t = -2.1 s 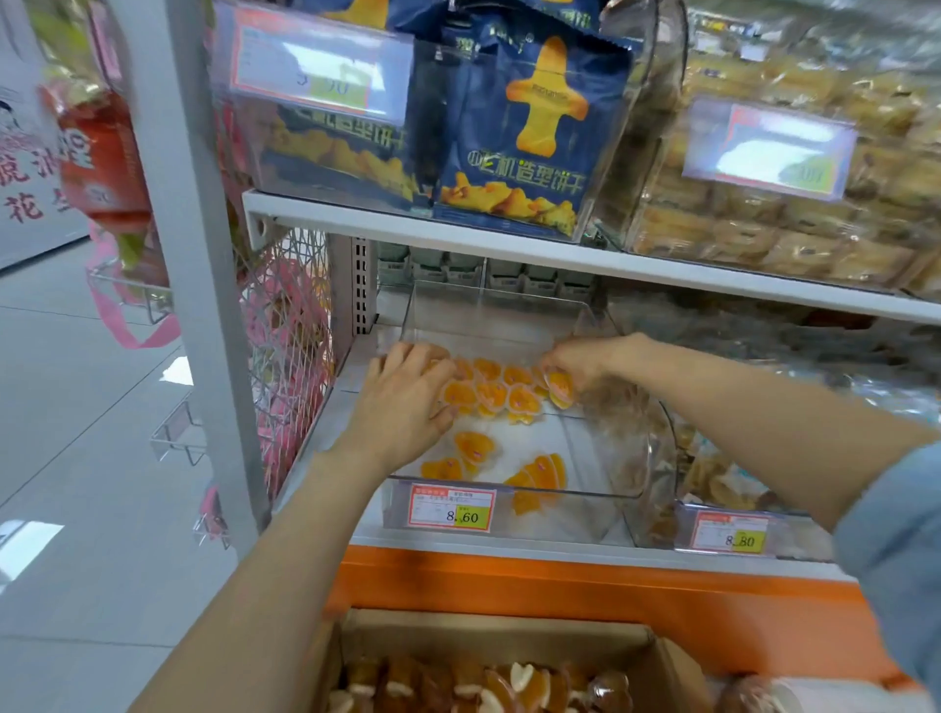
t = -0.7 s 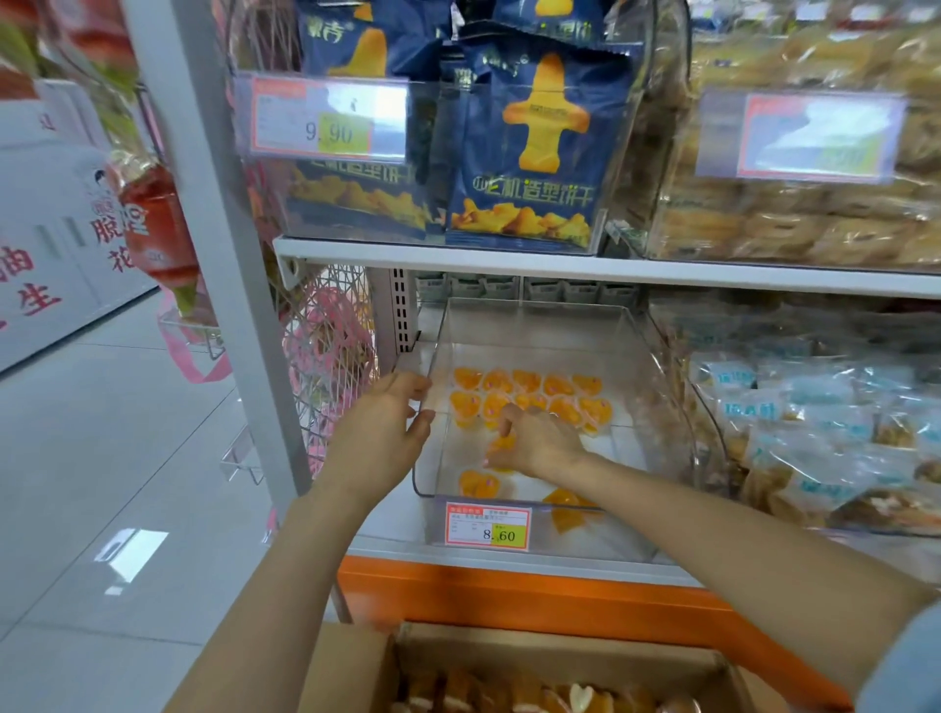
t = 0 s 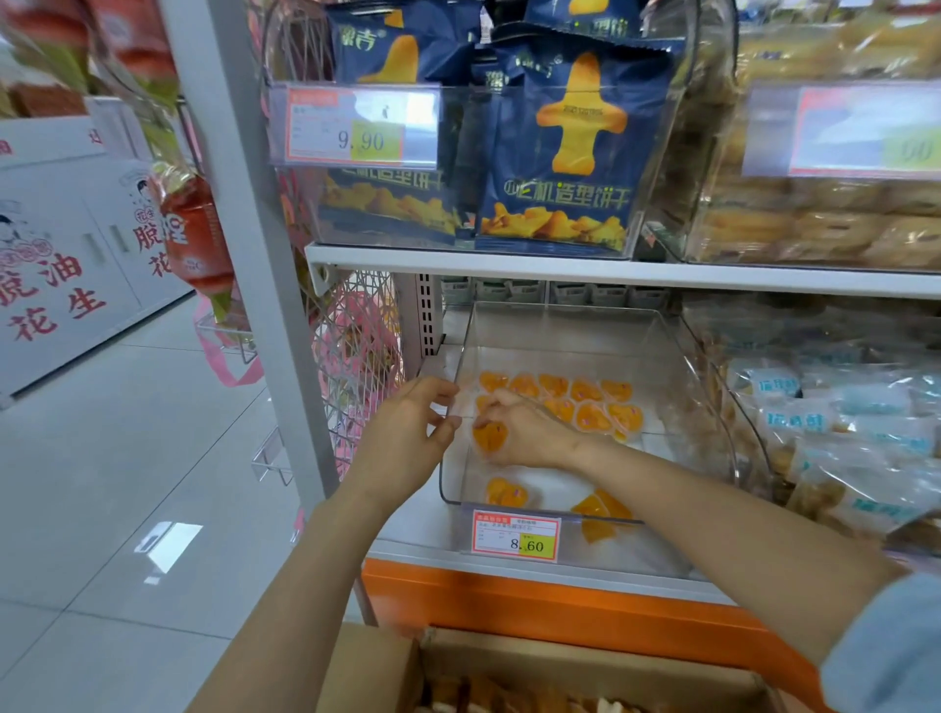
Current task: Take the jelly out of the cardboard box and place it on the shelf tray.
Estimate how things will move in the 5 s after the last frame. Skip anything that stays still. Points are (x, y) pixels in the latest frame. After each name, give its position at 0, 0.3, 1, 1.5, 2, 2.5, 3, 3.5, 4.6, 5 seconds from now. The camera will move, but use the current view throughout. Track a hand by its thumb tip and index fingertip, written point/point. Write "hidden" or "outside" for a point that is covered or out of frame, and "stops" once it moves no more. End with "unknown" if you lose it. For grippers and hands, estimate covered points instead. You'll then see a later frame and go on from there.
orange heart jelly cup: (506, 492) (506, 492) (519, 494) (531, 488) (535, 445) (526, 443) stops
orange heart jelly cup: (594, 516) (594, 516) (594, 516) (594, 516) (594, 516) (594, 516) (594, 505) (603, 447) (594, 433) (577, 440)
left hand: (454, 409)/(456, 383) (454, 408)/(457, 383) (457, 399)/(460, 372) (468, 388)/(478, 367) (466, 395)/(472, 373) (498, 385)/(501, 369) (599, 524)/(587, 479) (594, 473)/(593, 438) (563, 401)/(580, 427) (472, 381)/(482, 373)
right hand: (483, 456)/(474, 423) (485, 454)/(477, 413) (513, 495)/(519, 459) (529, 469)/(533, 459) (532, 463)/(537, 417) (539, 427)/(536, 387) (649, 446)/(635, 425) (616, 478)/(602, 410) (596, 483)/(581, 397) (568, 468)/(578, 426)

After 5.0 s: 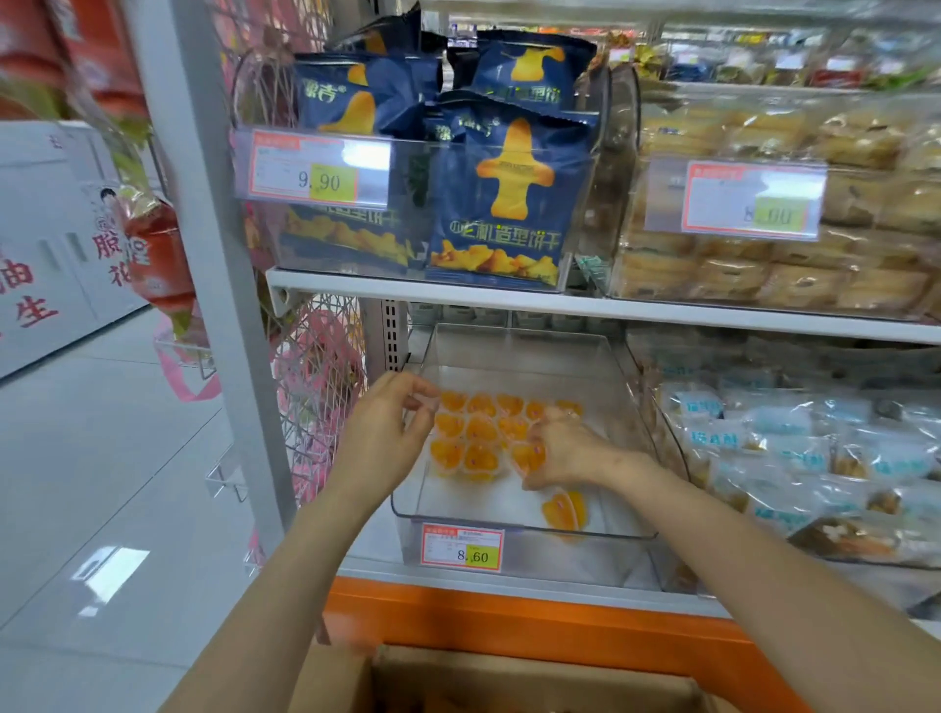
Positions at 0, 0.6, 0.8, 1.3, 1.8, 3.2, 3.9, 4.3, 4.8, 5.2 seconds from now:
orange heart jelly cup: (565, 510) (565, 510) (565, 510) (556, 511) (570, 442) (547, 461) stops
left hand: (425, 400)/(435, 393) (436, 402)/(448, 397) (497, 441)/(504, 429) (540, 493)/(550, 493) (549, 442)/(544, 440) (451, 403)/(453, 411) (560, 695)/(562, 699) outside outside outside
right hand: (518, 484)/(529, 444) (503, 466)/(510, 422) (546, 423)/(544, 384) (617, 449)/(599, 432) (571, 451)/(585, 435) (546, 485)/(541, 439) (603, 700)/(581, 666) outside outside/(532, 709) outside

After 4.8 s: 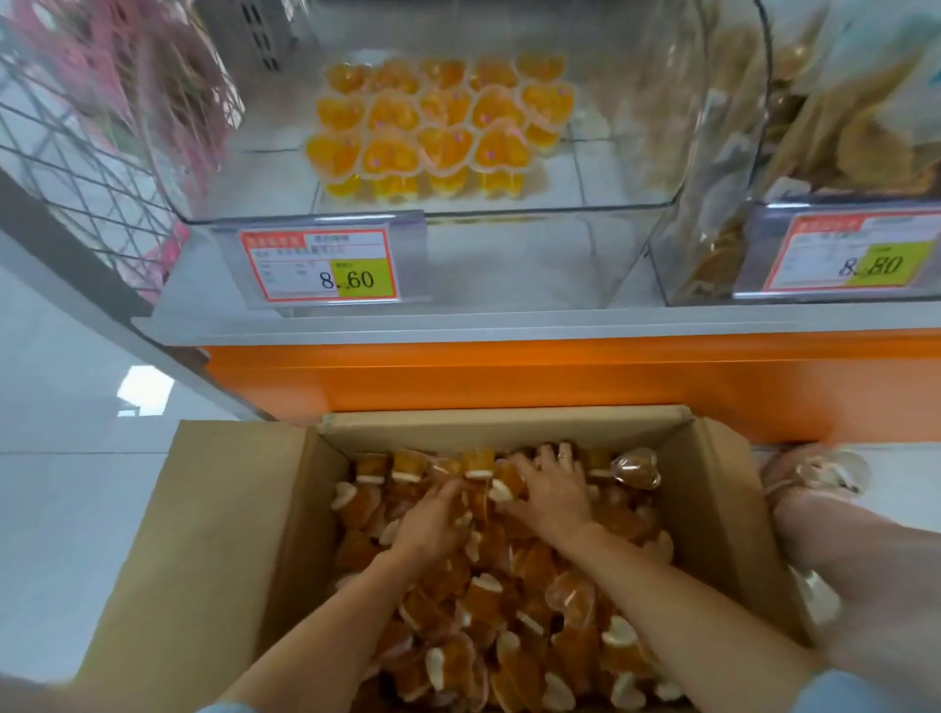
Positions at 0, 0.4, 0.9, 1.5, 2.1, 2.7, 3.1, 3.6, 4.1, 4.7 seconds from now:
handful of orange jelly cups: hidden (466, 512) (472, 494) (398, 139) hidden hidden hidden hidden hidden hidden
orange heart jelly cup: hidden (513, 489) (526, 496) outside (476, 221) (417, 43) outside outside outside (556, 131)
orange heart jelly cup: hidden hidden hidden outside (455, 219) stops
left hand: (472, 518)/(468, 479) (488, 498)/(465, 471) (474, 511)/(482, 455) (420, 166)/(416, 101) (348, 93)/(345, 65) (412, 24)/(421, 53) (407, 40)/outside outside outside outside
right hand: (496, 495)/(507, 449) (502, 506)/(511, 475) (529, 521)/(530, 488) (631, 149)/(599, 21) (483, 227)/(490, 202) (429, 149)/outside outside (424, 36)/outside (453, 49)/outside (548, 170)/(564, 109)

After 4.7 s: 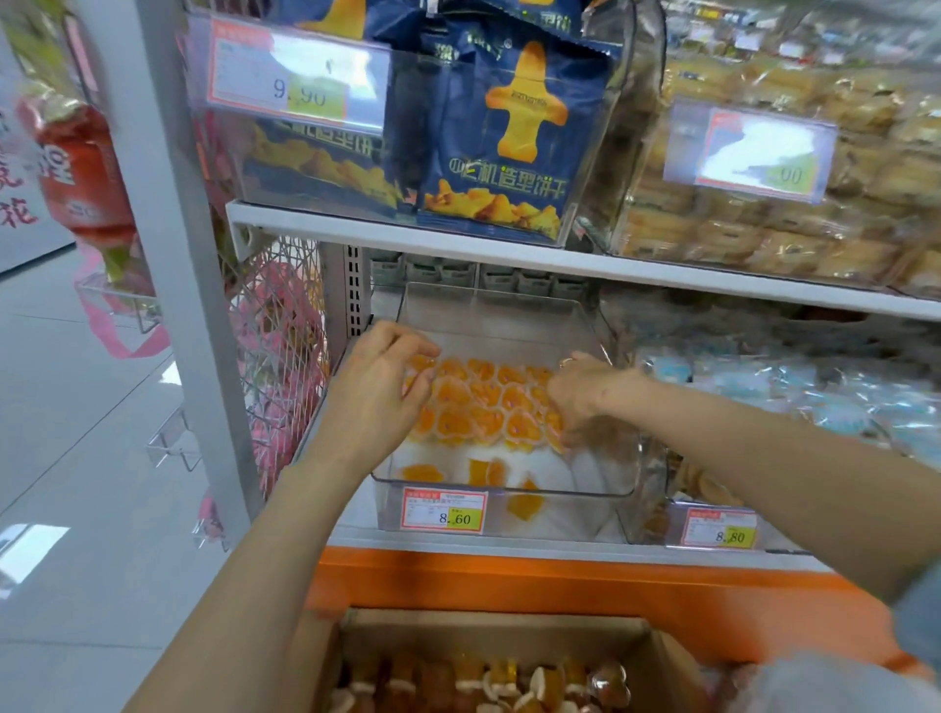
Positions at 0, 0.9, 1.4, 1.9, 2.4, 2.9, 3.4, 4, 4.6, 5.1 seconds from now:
orange heart jelly cup: (523, 501) (523, 501) (556, 496) (565, 497) (519, 393) (514, 396) (555, 408) (555, 456) (564, 462) (564, 462)
orange heart jelly cup: (487, 473) (487, 473) (488, 473) (475, 463) (478, 462) (478, 462) (478, 462) (480, 460) (523, 401) (525, 408)
left hand: (426, 367)/(432, 352) (453, 382)/(462, 371) (499, 463)/(479, 439) (468, 446)/(454, 438) (511, 397)/(500, 401) (495, 392)/(495, 392) (484, 394)/(489, 396) (488, 478)/(474, 433) (521, 424)/(517, 377) (516, 393)/(524, 394)
right hand: (554, 450)/(560, 413) (543, 412)/(541, 402) (560, 472)/(530, 461) (554, 475)/(539, 481) (536, 402)/(532, 402) (512, 436)/(492, 357) (557, 437)/(563, 399) (552, 468)/(554, 440) (541, 417)/(524, 391) (537, 442)/(507, 378)

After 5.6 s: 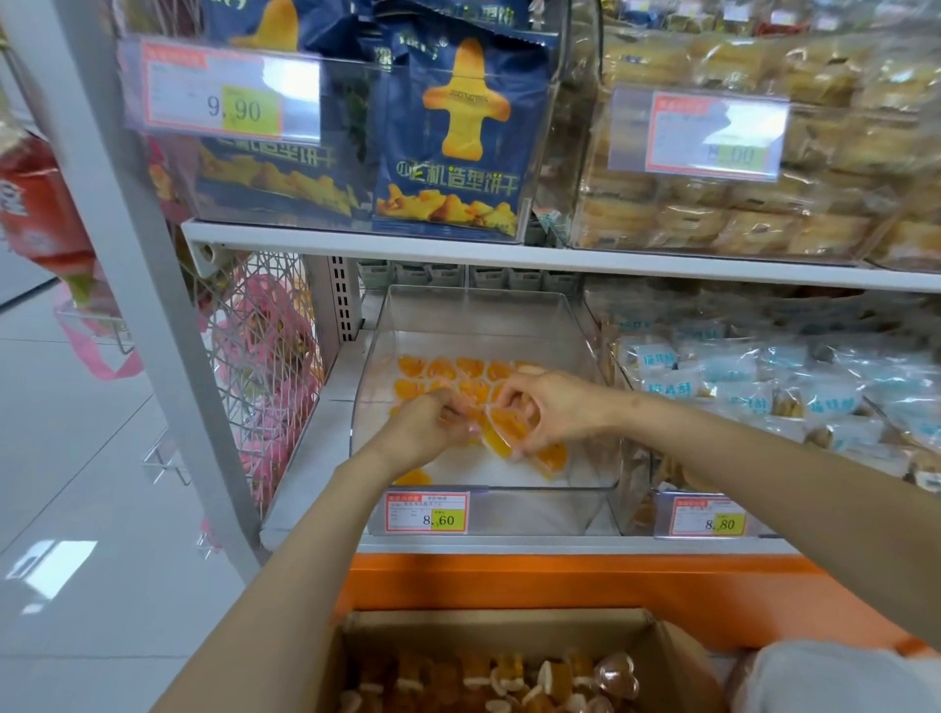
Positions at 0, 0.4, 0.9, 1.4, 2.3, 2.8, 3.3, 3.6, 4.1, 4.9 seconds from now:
orange heart jelly cup: (504, 428) (497, 386) (495, 384) (513, 446) (514, 458) stops
orange heart jelly cup: (413, 478) (413, 478) (413, 478) (418, 478) (424, 472) (426, 459) (473, 370) (484, 375) (487, 399) (478, 453)
left hand: (479, 423)/(470, 411) (493, 402)/(487, 378) (486, 421)/(488, 367) (450, 481)/(447, 448) (433, 453)/(443, 426) (410, 379)/(424, 371) (477, 397)/(463, 340) (499, 403)/(488, 351) (442, 394)/(439, 347) (438, 382)/(448, 372)
right hand: (507, 457)/(494, 408) (522, 402)/(487, 353) (491, 390)/(503, 360) (513, 470)/(498, 417) (494, 440)/(478, 426) (419, 471)/(409, 445) (505, 388)/(486, 347) (486, 398)/(486, 337) (480, 429)/(472, 369) (472, 443)/(463, 395)

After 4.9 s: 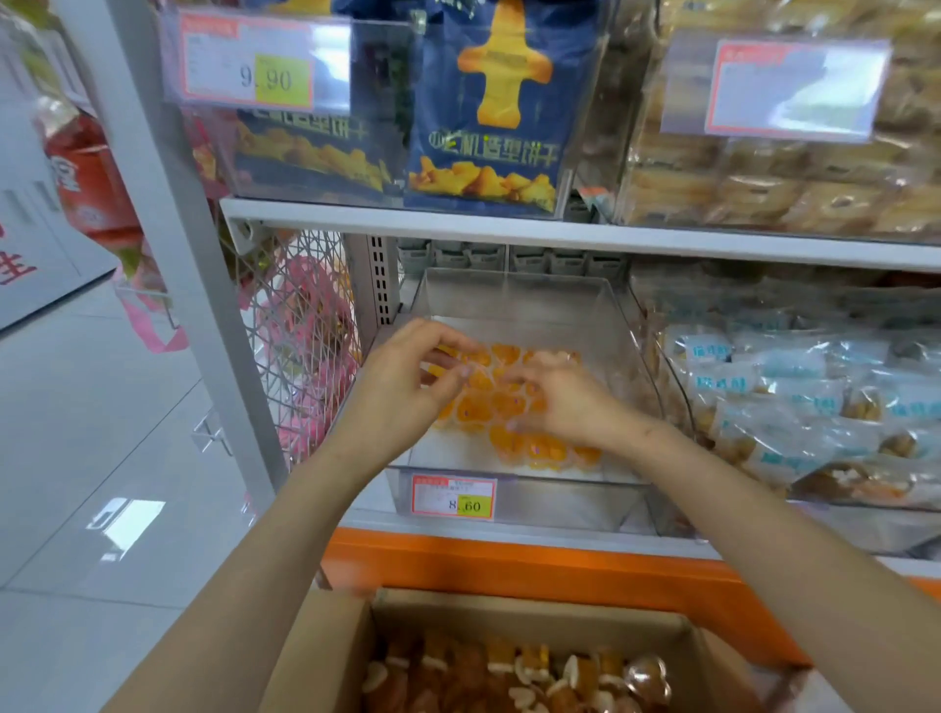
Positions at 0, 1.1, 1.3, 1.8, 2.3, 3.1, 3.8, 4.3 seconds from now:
handful of orange jelly cups: hidden outside outside outside (506, 656) (509, 369) (484, 363) (484, 363)
handful of orange jelly cups: hidden outside outside outside (616, 644) (648, 542) (546, 336) (533, 358)
left hand: (467, 364)/(478, 354) outside/(479, 711) outside outside/(486, 702) (532, 712)/(550, 658) (547, 391)/(531, 319) (430, 418)/(428, 381) (420, 412)/(425, 371)
right hand: (503, 430)/(495, 380) outside/(593, 707) outside outside (608, 644)/(597, 617) (629, 543)/(619, 515) (541, 331)/(543, 313) (518, 342)/(532, 315)

